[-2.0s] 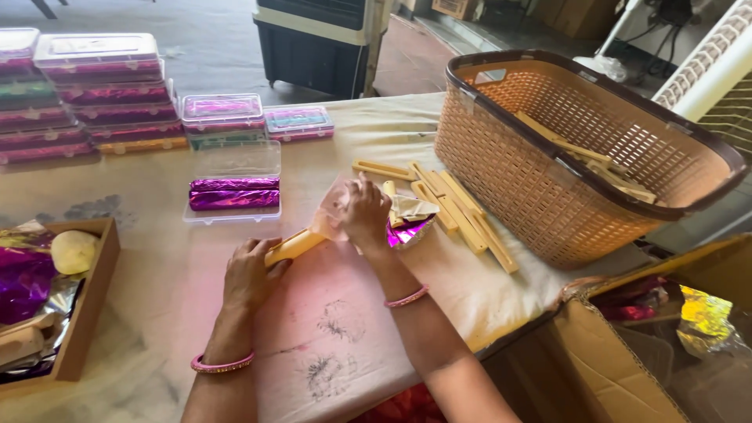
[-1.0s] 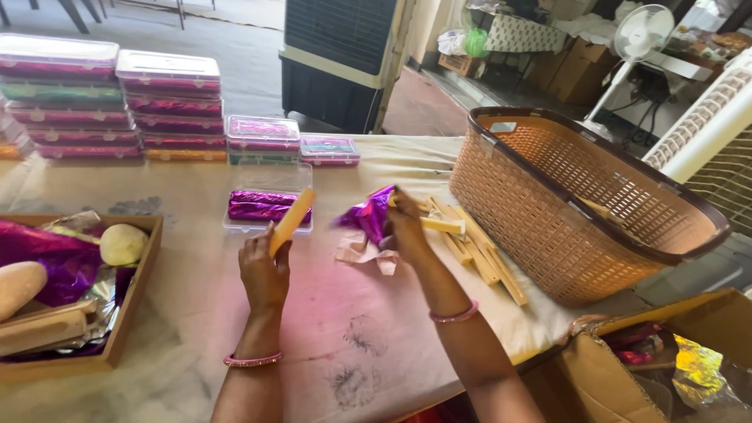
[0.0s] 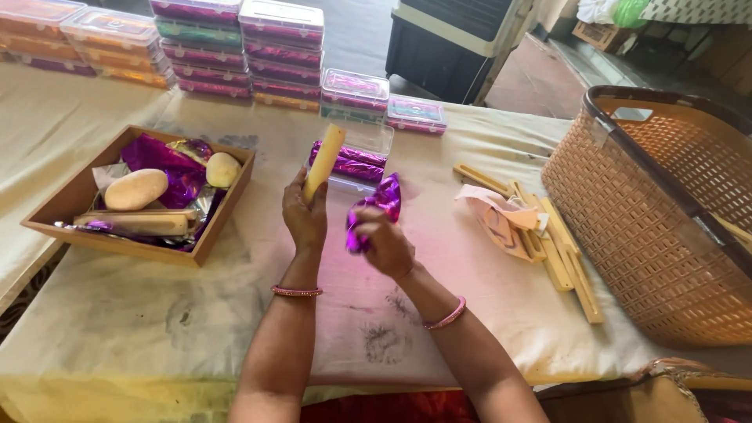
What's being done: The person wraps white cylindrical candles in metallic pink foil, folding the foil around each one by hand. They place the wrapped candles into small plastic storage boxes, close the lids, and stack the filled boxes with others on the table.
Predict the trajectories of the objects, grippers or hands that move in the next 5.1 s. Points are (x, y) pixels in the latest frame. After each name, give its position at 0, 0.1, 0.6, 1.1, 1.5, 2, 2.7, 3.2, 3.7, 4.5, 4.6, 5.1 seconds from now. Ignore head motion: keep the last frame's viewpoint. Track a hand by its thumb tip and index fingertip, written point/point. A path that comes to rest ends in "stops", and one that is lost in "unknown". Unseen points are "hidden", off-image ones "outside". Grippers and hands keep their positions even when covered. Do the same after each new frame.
cream cylindrical candle: (323, 162) (313, 160) (319, 161) (342, 169) (368, 197) (369, 251) (381, 249) (381, 239) (378, 235) (363, 200) (365, 199) (379, 217)
crumpled purple and silver foil piece: (376, 211) (376, 226) (342, 254) (340, 262) (354, 257) (363, 243) (362, 245) (372, 244) (370, 239) (380, 244) (393, 240) (606, 284)
left hand: (325, 183)/(305, 168) (317, 181)/(298, 168) (318, 179)/(301, 167) (329, 187)/(321, 169) (344, 207)/(347, 190) (349, 261)/(358, 240) (362, 253)/(356, 233) (374, 248)/(362, 225) (375, 245)/(361, 224) (360, 216)/(344, 195) (361, 215)/(347, 192) (362, 232)/(362, 214)
right hand: (368, 226)/(371, 218) (346, 252)/(345, 242) (357, 224)/(365, 210) (346, 256)/(360, 237) (367, 232)/(363, 224) (383, 213)/(385, 205) (390, 237)/(386, 222) (402, 197)/(395, 196) (375, 188)/(375, 181) (398, 270)/(398, 263) (405, 268)/(388, 238) (604, 296)/(608, 266)

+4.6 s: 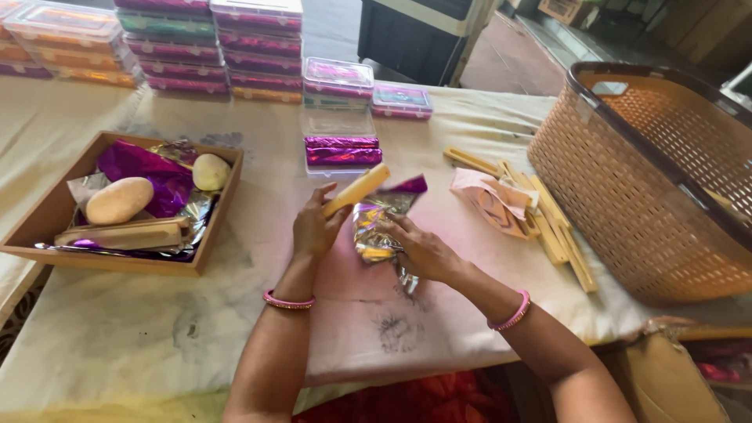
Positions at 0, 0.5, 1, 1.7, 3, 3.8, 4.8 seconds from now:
cream cylindrical candle: (355, 190) (370, 207) (372, 202) (367, 193) (336, 207) stops
crumpled purple and silver foil piece: (387, 229) (591, 254) hidden hidden hidden hidden hidden
magenta and silver foil sheet: (149, 175) (149, 175) (149, 175) (149, 175) (149, 175) (149, 175) (139, 162)
flat yellow wooden stick: hidden hidden hidden hidden hidden (116, 173) (125, 203)
left hand: (351, 207)/(334, 184) (353, 224)/(352, 205) (349, 221)/(348, 198) (347, 210)/(343, 188) (160, 232)/(161, 207) (142, 175)/(119, 157) (160, 198)/(149, 193)
right hand: (400, 256)/(380, 227) (592, 266)/(593, 237) (685, 343)/(678, 323) (685, 359)/(679, 347) (216, 233)/(209, 222) (181, 218)/(184, 213) (173, 216)/(171, 189)

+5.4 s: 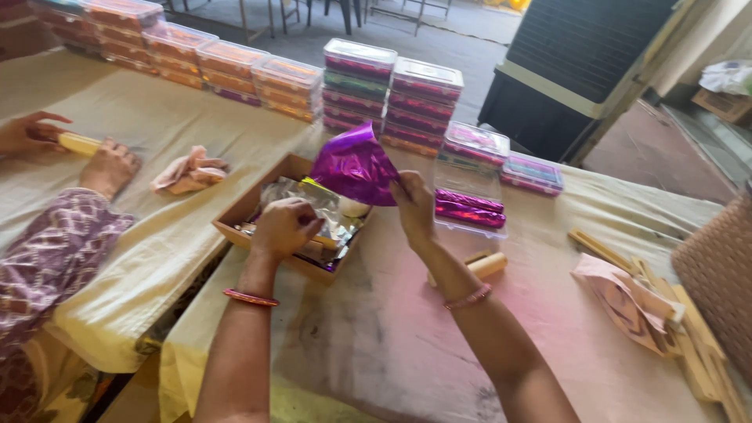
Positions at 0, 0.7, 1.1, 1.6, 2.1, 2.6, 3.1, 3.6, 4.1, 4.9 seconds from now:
cream cylindrical candle: (479, 268) (478, 278) (478, 283) (477, 288) (481, 297) (480, 297) (477, 301) (502, 277) (487, 286) (495, 268)
magenta and silver foil sheet: (356, 168) (497, 281) (484, 265) (447, 255) (439, 258) (442, 258) (431, 251) (457, 258) (477, 273) (514, 322)
left hand: (323, 221)/(311, 221) (454, 272)/(450, 246) (437, 262)/(430, 246) (423, 265)/(421, 258) (419, 266)/(416, 264) (421, 264)/(418, 253) (412, 255)/(402, 245) (431, 261)/(429, 259) (448, 273)/(449, 264) (487, 298)/(480, 314)
right hand: (395, 182)/(394, 180) (481, 284)/(476, 278) (473, 291)/(503, 242) (465, 299)/(478, 259) (479, 306)/(474, 279) (485, 292)/(477, 282) (479, 294)/(482, 281) (481, 297)/(489, 271) (474, 289)/(464, 281) (483, 282)/(483, 268)

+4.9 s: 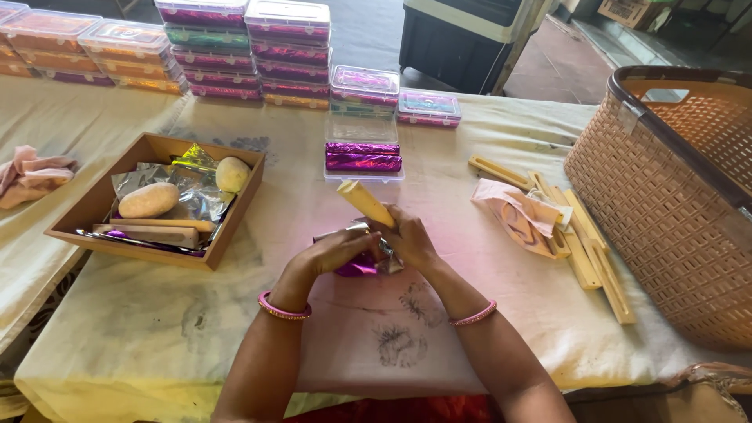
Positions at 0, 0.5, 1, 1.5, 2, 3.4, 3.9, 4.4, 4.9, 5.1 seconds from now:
cream cylindrical candle: (369, 207) (359, 216) (367, 209) (324, 260) (354, 230) (357, 242) (355, 243) (345, 244) hidden hidden
magenta and silver foil sheet: (362, 253) (352, 236) (359, 244) (366, 226) (341, 231) (342, 240) (340, 242) (339, 236) (342, 221) (342, 223)
left hand: (376, 238)/(376, 255) (376, 253)/(372, 218) (375, 254)/(372, 230) (366, 248)/(369, 213) (344, 262)/(324, 202) (342, 247)/(341, 227) (346, 250)/(352, 230) (345, 244)/(348, 229) (346, 244)/(342, 236) (341, 250)/(333, 233)
right hand: (372, 223)/(374, 210) (369, 231)/(375, 206) (374, 225)/(380, 204) (339, 268)/(334, 240) (370, 246)/(364, 216) (367, 268)/(376, 225) (361, 265)/(362, 220) (365, 283)/(356, 257) (369, 243)/(371, 232) (365, 241)/(370, 231)

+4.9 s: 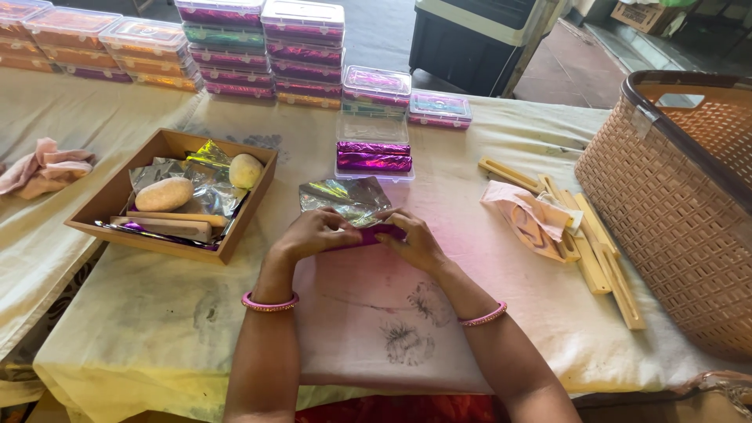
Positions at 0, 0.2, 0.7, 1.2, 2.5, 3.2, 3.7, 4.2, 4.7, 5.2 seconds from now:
magenta and silver foil sheet: (353, 216) (353, 218) (356, 218) (355, 220) (352, 223) (359, 224) (365, 223) (368, 238) stops
left hand: (356, 239)/(352, 231) (351, 245)/(344, 229) (348, 231)/(341, 228) (346, 232)/(338, 230) (335, 226)/(324, 217) (360, 261)/(358, 237) (358, 260)/(363, 236) (357, 263)/(359, 238) (353, 255)/(355, 240) (355, 253)/(353, 234)
right hand: (379, 238)/(381, 228) (375, 237)/(380, 227) (381, 227)/(384, 227) (381, 224)/(382, 229) (368, 254)/(367, 233) (374, 258)/(371, 237) (381, 255)/(377, 234) (382, 259)/(377, 237) (382, 264)/(380, 240) (381, 246)/(379, 233)

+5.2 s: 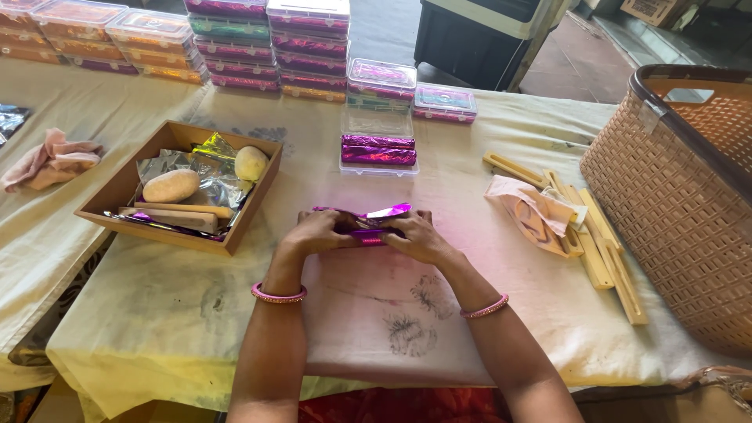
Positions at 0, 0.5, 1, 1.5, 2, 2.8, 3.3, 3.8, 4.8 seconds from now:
left hand: (358, 245)/(356, 226) (353, 234)/(347, 224) (355, 223)/(347, 219) (357, 223)/(347, 222) (362, 236)/(346, 222) (355, 241)/(348, 219) (355, 219)/(355, 213) (359, 240)/(355, 213) (363, 231)/(359, 215)
right hand: (384, 239)/(382, 226) (381, 237)/(384, 222) (379, 229)/(383, 224) (377, 241)/(381, 223) (389, 233)/(380, 215) (387, 240)/(385, 221) (386, 231)/(382, 214) (391, 225)/(383, 207) (388, 228)/(389, 199)

